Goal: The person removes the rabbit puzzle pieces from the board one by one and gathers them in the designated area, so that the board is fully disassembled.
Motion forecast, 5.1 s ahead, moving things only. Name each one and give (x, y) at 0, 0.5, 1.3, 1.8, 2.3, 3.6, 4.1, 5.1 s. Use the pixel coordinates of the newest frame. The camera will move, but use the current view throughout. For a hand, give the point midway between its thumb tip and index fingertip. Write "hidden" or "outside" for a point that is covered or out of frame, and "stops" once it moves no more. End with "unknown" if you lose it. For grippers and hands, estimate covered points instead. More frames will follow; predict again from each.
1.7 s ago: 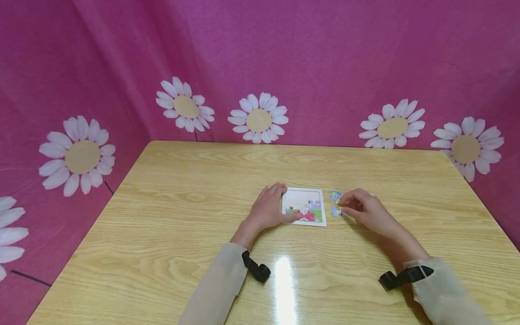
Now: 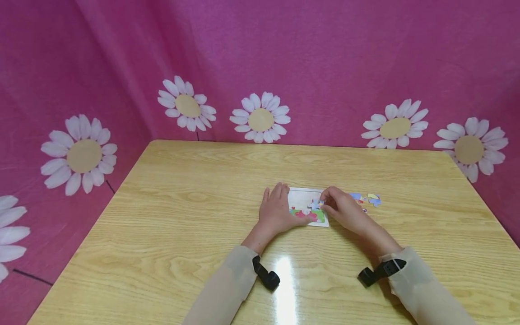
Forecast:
pale blue and white puzzle piece: (317, 205) (316, 205) (321, 206) (342, 208) (361, 210) (378, 213) (377, 213) hidden
right hand: (322, 202) (321, 201) (329, 201) (349, 203) (366, 206) (384, 208) (382, 208) (356, 206)

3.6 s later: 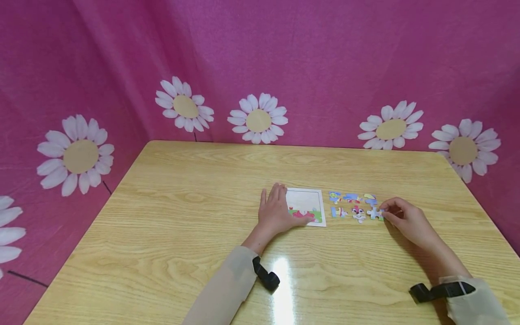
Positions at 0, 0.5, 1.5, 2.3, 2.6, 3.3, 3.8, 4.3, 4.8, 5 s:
right hand: (380, 208) (378, 208) (353, 206) (305, 208) (296, 210) (295, 210) (295, 210) (297, 206) (298, 205) (302, 205)

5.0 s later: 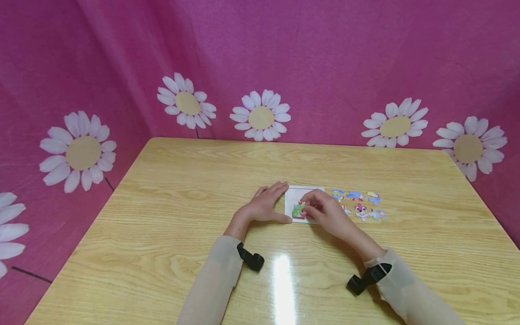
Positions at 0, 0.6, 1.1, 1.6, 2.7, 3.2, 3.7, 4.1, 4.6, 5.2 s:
green corner puzzle piece with brown tab: (299, 210) (321, 216) (337, 224) (343, 227) stops
right hand: (305, 203) (326, 209) (342, 217) (347, 220) (345, 216) (320, 211) (311, 210) (311, 210) (314, 210) (316, 208)

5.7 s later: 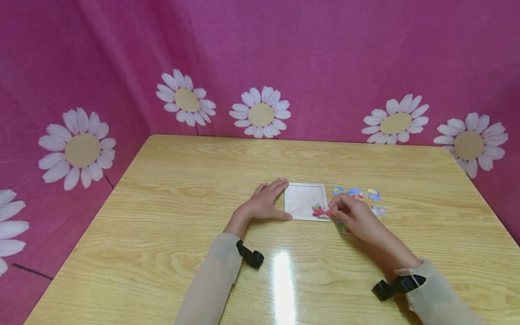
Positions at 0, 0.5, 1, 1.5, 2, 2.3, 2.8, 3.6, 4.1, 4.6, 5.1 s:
red puzzle piece: (323, 212) (341, 217) (357, 222) (362, 226) stops
right hand: (331, 209) (347, 213) (363, 217) (369, 221) (370, 221) (370, 221) (353, 214) (319, 207) (319, 206) (322, 204) (328, 204)

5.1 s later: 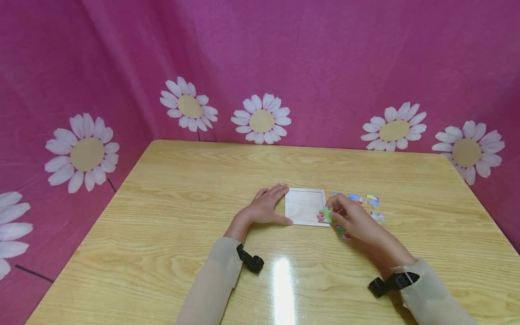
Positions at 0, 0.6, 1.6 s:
green corner puzzle piece with pink edge: (325, 216) (349, 222) (385, 232)
right hand: (328, 209) (351, 214) (387, 223)

